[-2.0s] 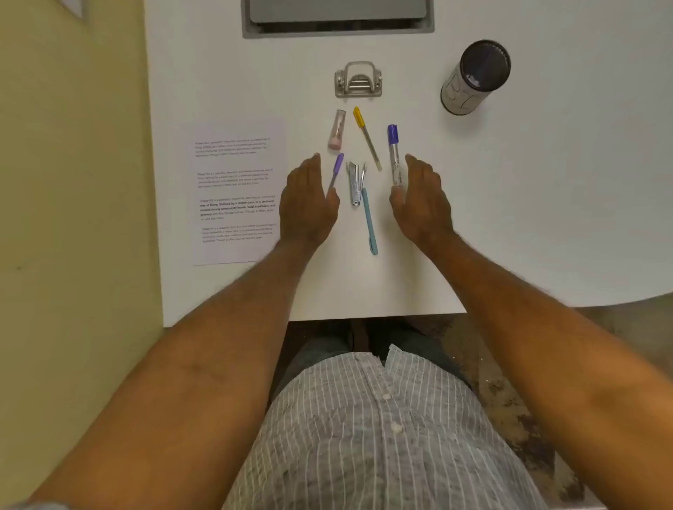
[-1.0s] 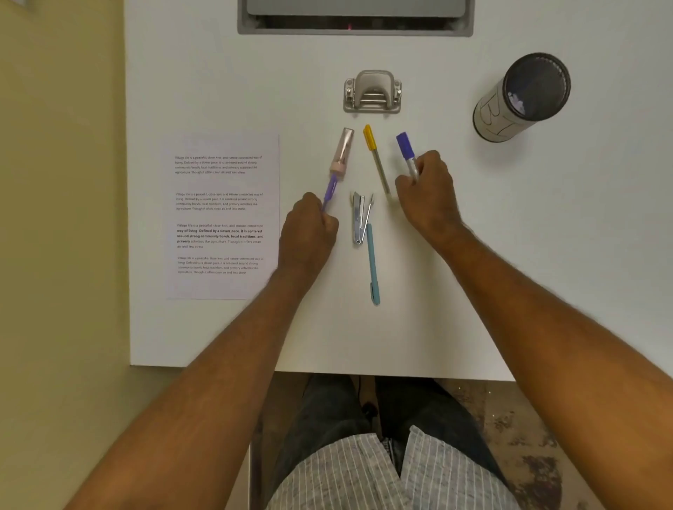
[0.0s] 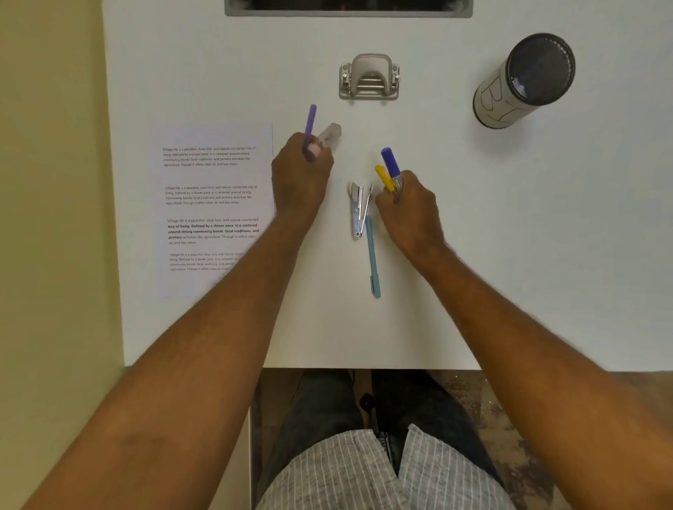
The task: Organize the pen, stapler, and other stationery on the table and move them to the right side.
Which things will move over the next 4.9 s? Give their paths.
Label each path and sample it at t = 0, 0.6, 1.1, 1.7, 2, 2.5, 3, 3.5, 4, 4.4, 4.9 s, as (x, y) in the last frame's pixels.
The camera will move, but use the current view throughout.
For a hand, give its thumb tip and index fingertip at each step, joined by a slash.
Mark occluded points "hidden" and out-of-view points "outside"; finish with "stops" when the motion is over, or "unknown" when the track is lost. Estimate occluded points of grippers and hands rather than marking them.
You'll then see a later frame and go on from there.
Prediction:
purple pen: (308, 132) (287, 188) (293, 200) (326, 194) (427, 177) (553, 130) (566, 124) (561, 134) (561, 138) (553, 156) (553, 156)
small clear container with pink cap: (325, 140) (299, 189) (306, 210) (335, 204) (436, 187) (563, 138) (577, 129) (570, 140) (570, 149) stops
yellow-capped pen: (390, 185) (389, 244) (364, 218) (409, 197) (498, 191) (608, 153) (595, 143) (586, 148) (586, 153) (582, 167) (582, 167)
blue-capped marker: (394, 172) (387, 227) (342, 209) (394, 174) (501, 165) (615, 130) (607, 119) (604, 130) (603, 131) (600, 140) (600, 140)
teal pen: (373, 258) (391, 219) (338, 211) hidden hidden hidden (617, 110) (610, 133) (608, 139) hidden hidden
small silver stapler: (359, 210) (359, 210) (357, 205) (387, 181) (480, 178) (595, 142) (593, 126) (589, 132) (585, 138) stops
left hand: (322, 145)/(315, 146) (309, 188)/(307, 197) (314, 212)/(302, 207) (348, 212)/(339, 201) (437, 189)/(440, 195) (576, 128)/(558, 143) (591, 118)/(562, 138) (580, 139)/(554, 141) (570, 146)/(550, 136) (544, 160)/(529, 145) (407, 210)/(382, 182)
right hand: (385, 189)/(391, 193) (382, 250)/(391, 259) (359, 220)/(348, 200) (400, 194)/(404, 194) (489, 177)/(474, 192) (613, 135)/(598, 148) (599, 125)/(608, 131) (595, 142)/(616, 137) (595, 147)/(609, 140) (576, 158)/(616, 140) (453, 202)/(483, 172)

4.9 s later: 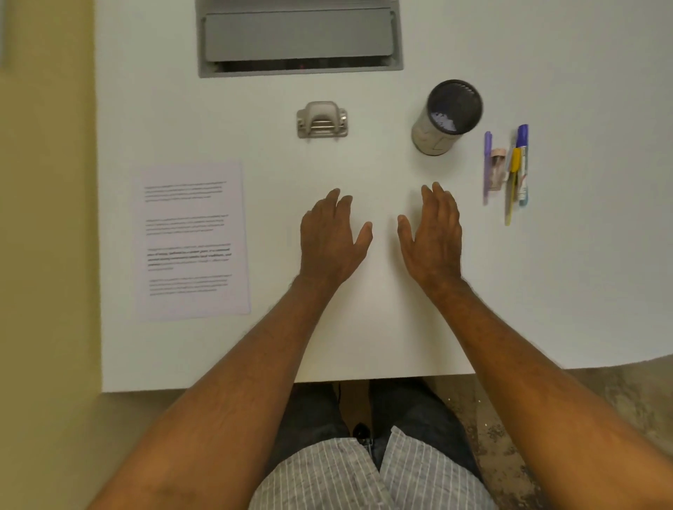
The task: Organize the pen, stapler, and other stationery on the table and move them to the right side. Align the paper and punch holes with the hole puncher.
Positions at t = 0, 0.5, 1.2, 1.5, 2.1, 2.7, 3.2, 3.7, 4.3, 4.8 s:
printed paper sheets: (189, 240) (189, 240) (194, 243) (193, 242) (194, 241) (195, 238) (217, 233) (274, 235) (321, 223) (337, 218)
left hand: (361, 227)/(340, 204) (236, 260)/(215, 241) (211, 271)/(183, 252) (211, 270)/(183, 251) (210, 270)/(182, 250) (210, 269)/(183, 249) (205, 273)/(175, 255) (198, 250)/(164, 240) (253, 232)/(260, 222) (267, 216)/(275, 208)
right hand: (401, 218)/(425, 191) (269, 242)/(282, 209) (209, 186)/(234, 153) (192, 184)/(226, 154) (214, 180)/(223, 156) (203, 174)/(207, 165) (265, 186)/(266, 186) (346, 225)/(343, 225) (388, 234)/(389, 230) (338, 254)/(344, 245)

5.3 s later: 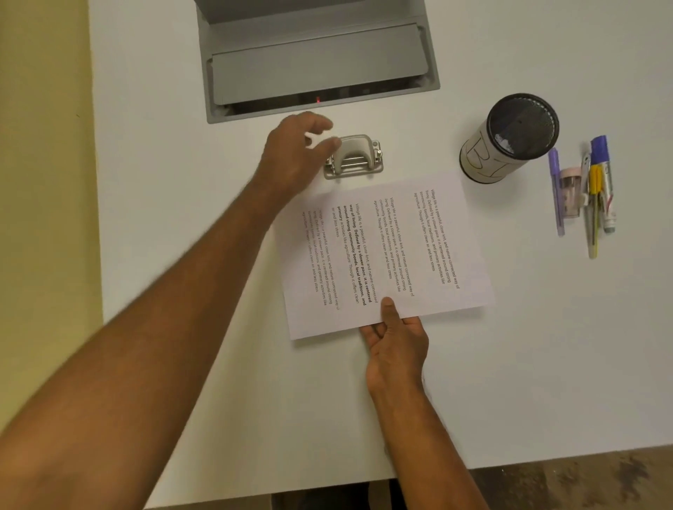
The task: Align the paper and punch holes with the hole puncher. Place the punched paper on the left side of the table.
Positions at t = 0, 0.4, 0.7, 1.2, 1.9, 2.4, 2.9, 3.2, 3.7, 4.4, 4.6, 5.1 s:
printed paper sheets: (381, 257) (375, 242) (372, 235) (366, 220) (366, 219) (366, 219) (366, 219) (367, 218) (367, 234) (371, 286) (362, 299) (360, 316)
left hand: (334, 139)/(328, 126) (352, 137)/(353, 139) (356, 137)/(356, 140) (356, 138)/(358, 139) (358, 139)/(356, 136) (357, 140)/(349, 145) (357, 139)/(345, 141) (357, 138)/(347, 143) (356, 136)/(347, 144) (260, 275)/(244, 278) (277, 316)/(292, 318) (278, 324)/(286, 313)
right hand: (383, 302)/(386, 294) (374, 290)/(378, 283) (371, 282)/(376, 275) (364, 268)/(371, 262) (364, 266)/(370, 263) (363, 267)/(368, 263) (363, 267)/(369, 265) (363, 267)/(369, 262) (366, 284)/(372, 277) (384, 331)/(388, 319) (376, 347)/(380, 332) (470, 311)/(460, 310)

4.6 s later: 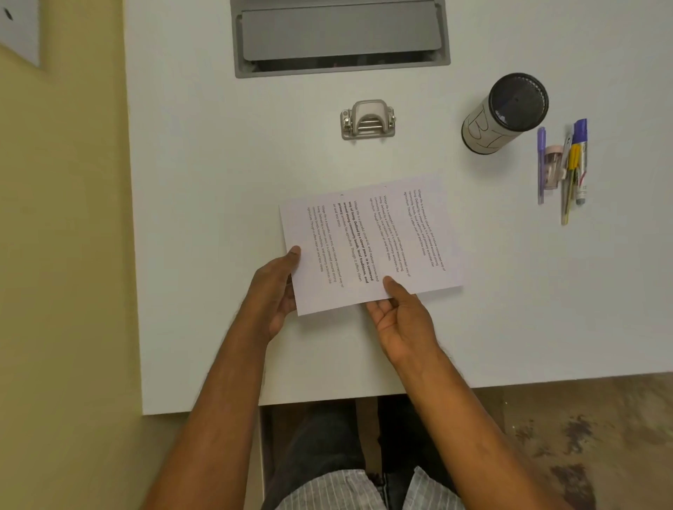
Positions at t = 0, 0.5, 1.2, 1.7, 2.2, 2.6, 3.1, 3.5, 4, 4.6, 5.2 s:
printed paper sheets: (370, 243) (367, 261) (381, 205) (383, 204) (397, 210) (400, 202) (399, 196) (396, 197) (385, 158) (394, 137) (367, 158)
left hand: (297, 252)/(308, 258) (294, 263)/(301, 255) (286, 223)/(293, 210) (300, 229)/(295, 207) (306, 221)/(313, 210) (314, 224)/(320, 207) (314, 226)/(315, 209) (314, 224)/(315, 207) (319, 229)/(321, 213) (298, 192)/(298, 172) (300, 185)/(302, 164)
right hand: (380, 283)/(383, 273) (460, 260)/(451, 260) (465, 210)/(468, 183) (468, 214)/(473, 193) (473, 213)/(473, 201) (461, 212)/(471, 191) (457, 210)/(466, 191) (455, 212)/(460, 193) (477, 190)/(480, 170) (444, 182)/(443, 160) (410, 171)/(415, 143)

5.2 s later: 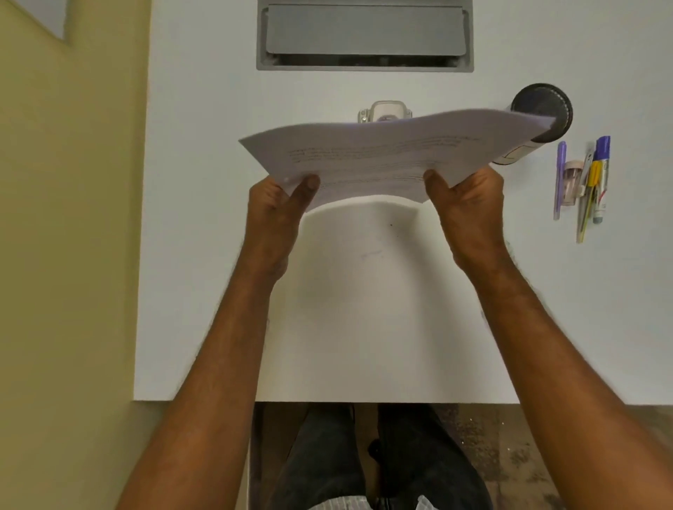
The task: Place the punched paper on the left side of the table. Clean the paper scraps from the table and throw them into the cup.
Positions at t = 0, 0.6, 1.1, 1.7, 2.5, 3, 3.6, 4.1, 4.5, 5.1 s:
printed paper sheets: (384, 156) (350, 130) (237, 231) (221, 250) stops
left hand: (313, 178)/(317, 157) (282, 165)/(284, 151) (171, 235)/(181, 241) (162, 252)/(162, 247) (185, 254)/(163, 234) (349, 261)/(335, 230) (393, 238)/(387, 202) (356, 233)/(337, 199) (355, 234)/(343, 199) (350, 256)/(338, 222)
right hand: (426, 172)/(435, 143) (406, 169)/(408, 144) (291, 242)/(286, 250) (272, 259)/(273, 247) (291, 267)/(296, 243) (373, 255)/(377, 220) (412, 240)/(422, 211) (402, 234)/(420, 202) (412, 209)/(415, 179) (418, 268)/(442, 243)

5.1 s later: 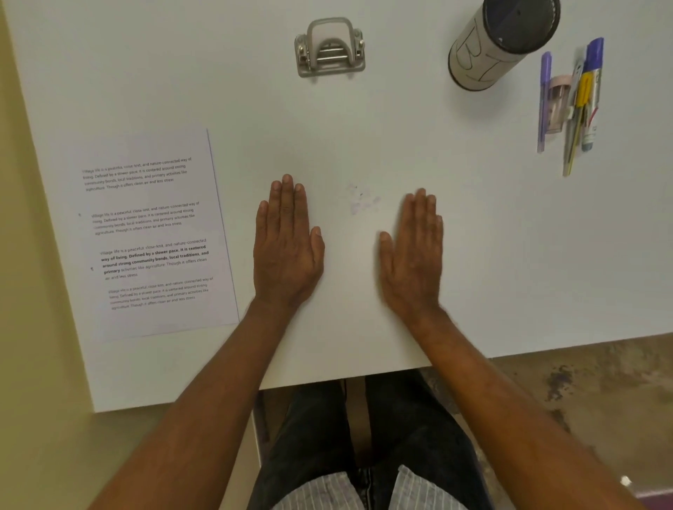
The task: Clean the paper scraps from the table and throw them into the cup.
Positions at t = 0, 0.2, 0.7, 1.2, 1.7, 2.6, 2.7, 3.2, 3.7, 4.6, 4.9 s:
tiny paper scraps: (362, 200) hidden hidden hidden (424, 152) hidden hidden hidden hidden hidden hidden
left hand: (308, 225)/(289, 186) (308, 225)/(289, 186) (309, 224)/(290, 184) (319, 205)/(302, 162) (331, 186)/(318, 140) (330, 188)/(317, 140) (330, 187)/(317, 138) (330, 188)/(317, 140) (316, 192)/(306, 150) stops
right hand: (387, 229)/(413, 196) (342, 203)/(366, 167) (378, 229)/(357, 205) (381, 210)/(369, 213) (425, 159)/(427, 148) outside outside (519, 40)/(501, 22) (349, 226)/(378, 185) (352, 197)/(364, 159) (379, 232)/(359, 205)

